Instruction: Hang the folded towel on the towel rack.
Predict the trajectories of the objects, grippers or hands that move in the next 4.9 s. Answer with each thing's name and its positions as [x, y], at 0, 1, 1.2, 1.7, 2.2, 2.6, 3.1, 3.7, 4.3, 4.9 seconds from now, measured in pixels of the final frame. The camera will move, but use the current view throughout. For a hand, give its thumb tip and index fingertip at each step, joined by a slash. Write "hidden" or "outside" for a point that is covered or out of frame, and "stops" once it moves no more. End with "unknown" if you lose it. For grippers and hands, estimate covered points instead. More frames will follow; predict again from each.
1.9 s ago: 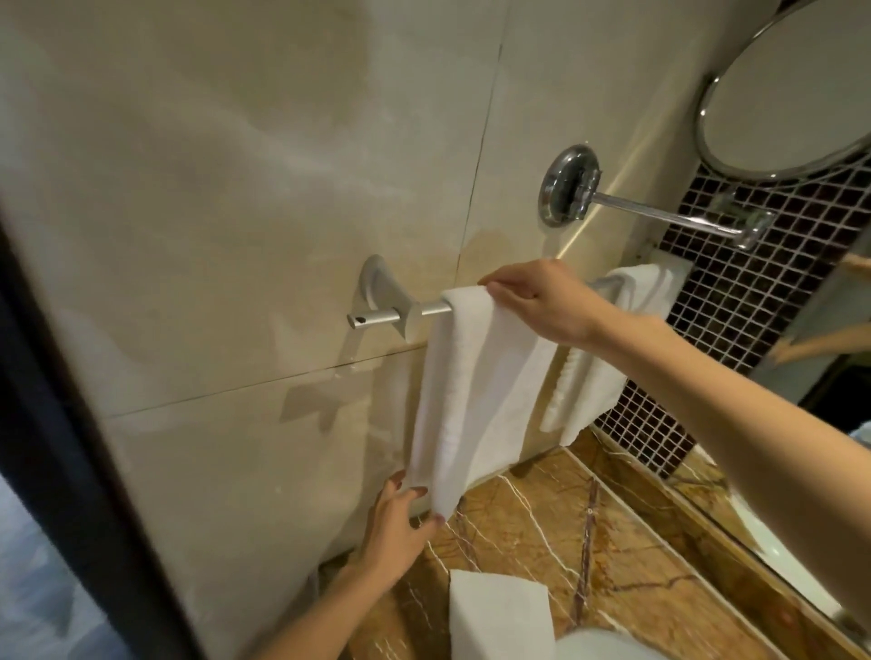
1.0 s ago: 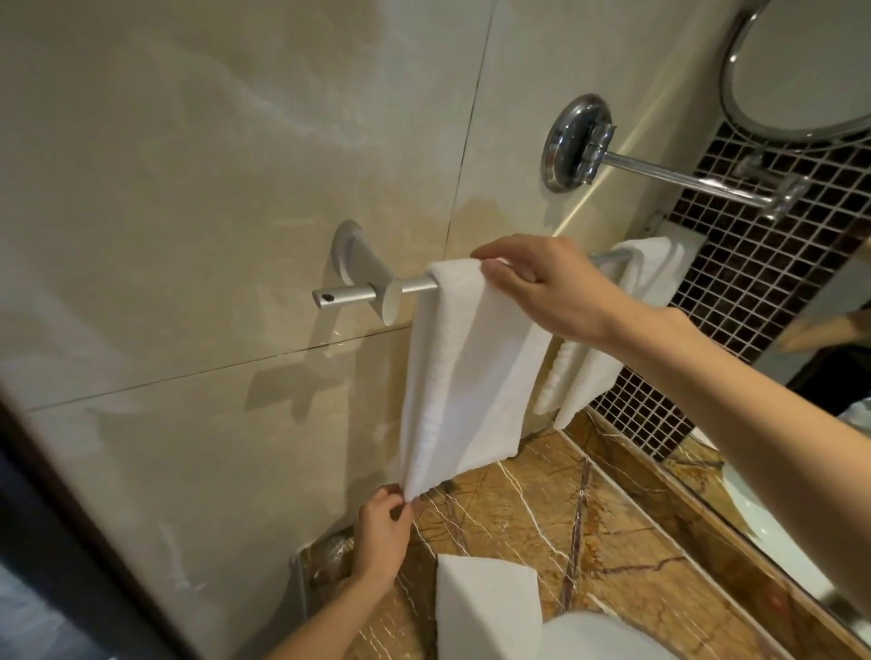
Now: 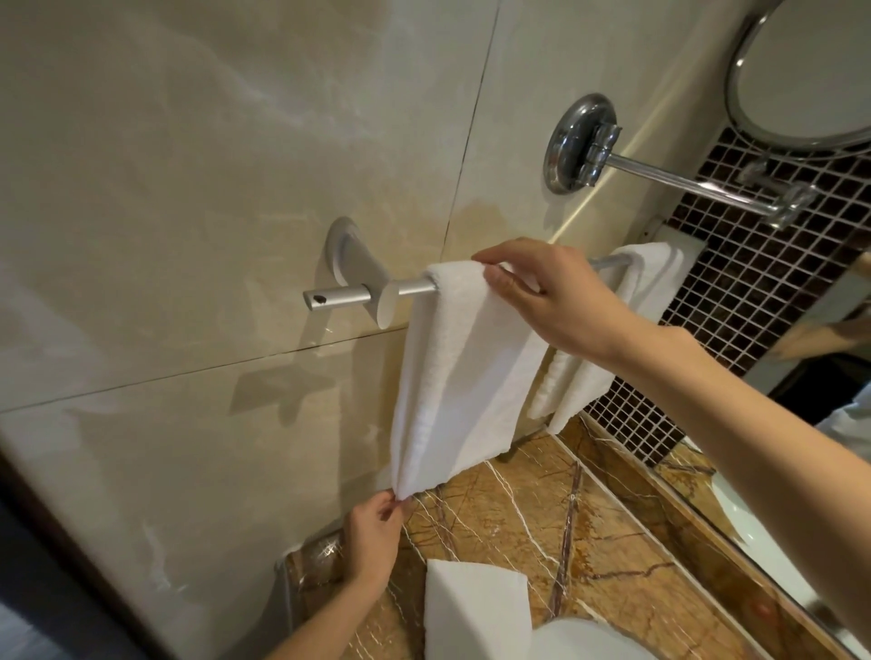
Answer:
white folded towel: [465, 372] [468, 373] [469, 374] [498, 365] [535, 355] [553, 351] [552, 350] [590, 344] stops
left hand: [411, 504]/[413, 504] [403, 501]/[407, 505] [405, 499]/[406, 499] [427, 490]/[430, 490] [458, 476]/[458, 480] [472, 469]/[473, 471] [468, 464]/[467, 463] [444, 505]/[436, 491] outside outside
right hand: [486, 265]/[474, 255] [488, 264]/[474, 255] [489, 265]/[475, 256] [519, 264]/[504, 255] [561, 261]/[546, 253] [578, 256]/[561, 251] [577, 256]/[559, 250] [560, 442]/[553, 413] outside/[547, 647] outside

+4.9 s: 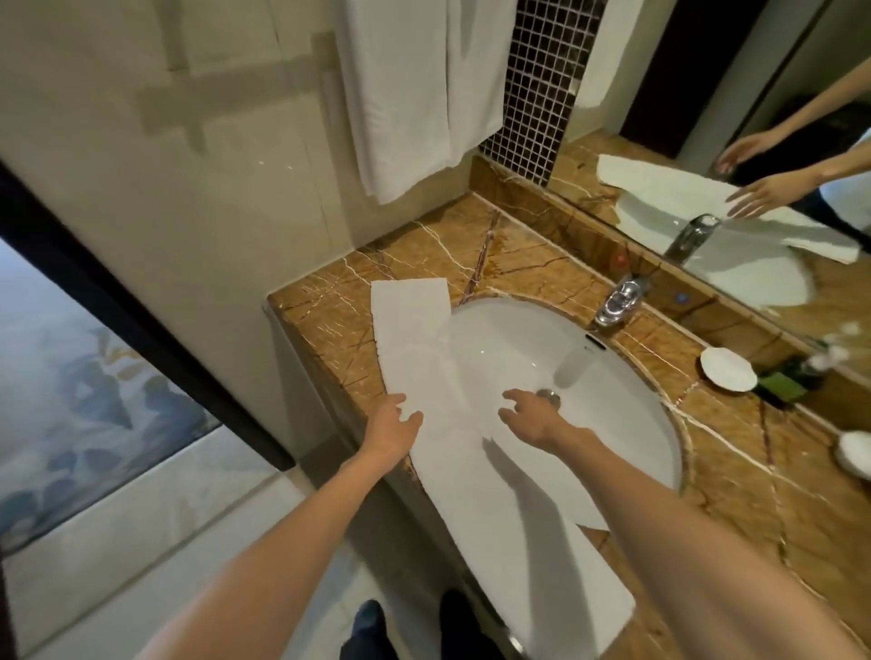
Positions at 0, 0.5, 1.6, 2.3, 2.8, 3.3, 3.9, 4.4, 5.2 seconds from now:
white folded towel: [463, 435] [446, 451] [439, 403] [368, 178] outside outside [313, 17] [324, 42] [326, 59]
left hand: [419, 410]/[402, 393] [413, 446]/[413, 431] [383, 316]/[391, 322] outside outside outside outside outside outside
right hand: [502, 411]/[505, 395] [476, 423]/[482, 410] [451, 314]/[449, 327] outside outside outside outside outside outside

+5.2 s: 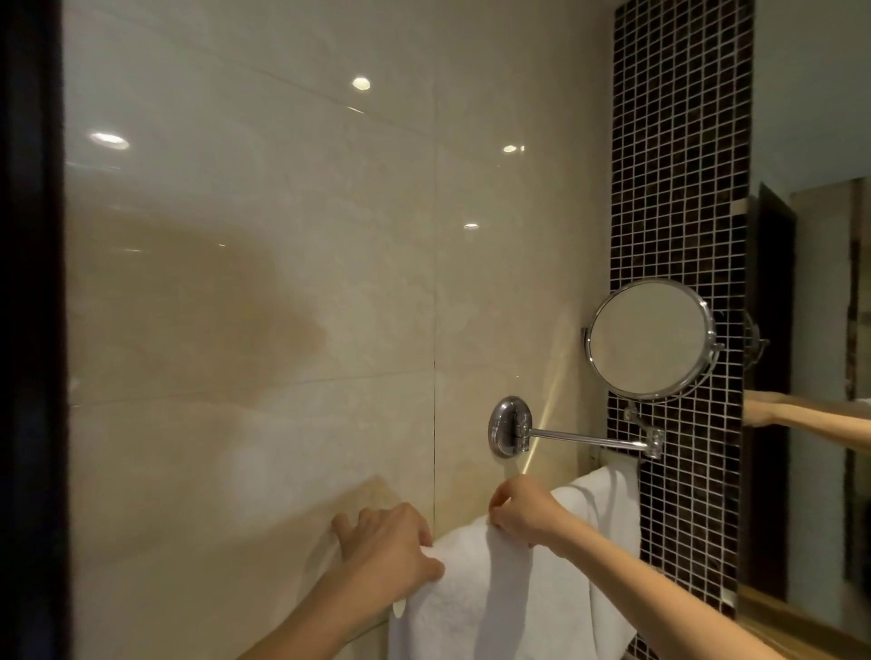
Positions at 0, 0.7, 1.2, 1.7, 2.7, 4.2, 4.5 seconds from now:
white folded towel: [476, 599] [477, 562] [479, 582] [475, 617] [463, 638] outside outside
left hand: [439, 558]/[428, 535] [433, 562]/[421, 536] [441, 568]/[416, 540] [442, 558]/[415, 562] [443, 560]/[431, 550] outside outside
right hand: [500, 512]/[489, 517] [497, 515]/[488, 513] [495, 509]/[490, 507] [500, 515]/[491, 511] [514, 520]/[510, 532] [433, 546]/[428, 536] [432, 541]/[427, 539]

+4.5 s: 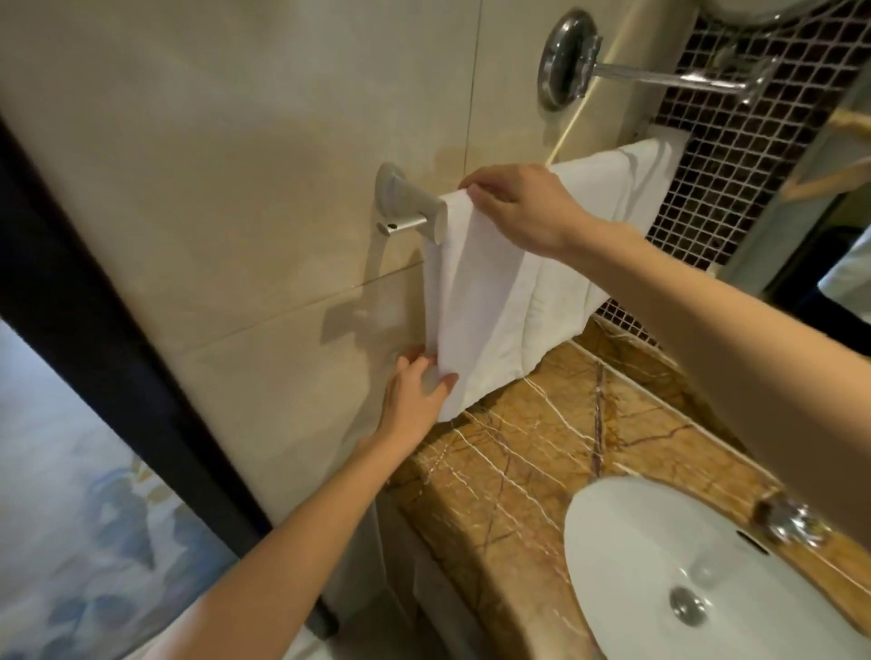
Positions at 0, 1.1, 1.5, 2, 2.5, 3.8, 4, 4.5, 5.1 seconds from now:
left hand: [453, 376]/[444, 370] [452, 413]/[449, 417] [446, 408]/[440, 410] [444, 410]/[430, 411] [445, 403]/[438, 412] [445, 401]/[436, 395] [449, 393]/[428, 378] [450, 322]/[432, 343] [445, 311]/[413, 303]
right hand: [473, 179]/[462, 185] [475, 181]/[466, 194] [480, 193]/[469, 187] [484, 204]/[469, 184] [480, 198]/[470, 181] [487, 206]/[485, 197] [494, 194]/[488, 176] [510, 189]/[506, 177] [516, 197]/[500, 181]

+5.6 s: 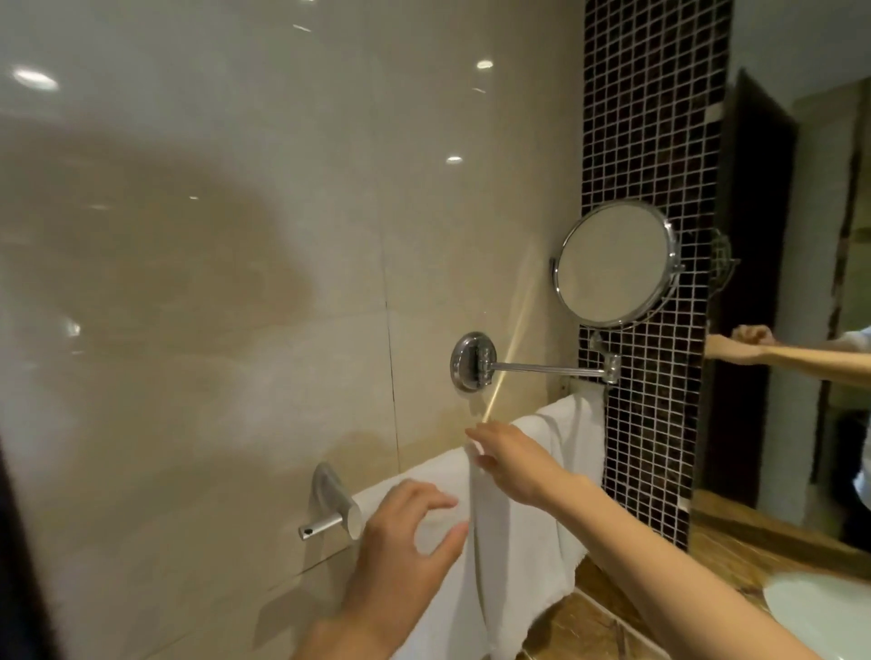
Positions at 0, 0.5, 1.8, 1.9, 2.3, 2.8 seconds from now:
white folded towel: [438, 578] [436, 540] [437, 526] [440, 533] [439, 534] [432, 552]
left hand: [467, 522]/[461, 504] [470, 455]/[457, 448] [477, 445]/[466, 443] [473, 453]/[460, 445] [467, 456]/[454, 447] [463, 456]/[447, 451]
right hand: [477, 453]/[466, 432] [496, 451]/[491, 457] [493, 444]/[476, 433] [503, 443]/[484, 418] [505, 445]/[488, 424] [507, 453]/[490, 428]

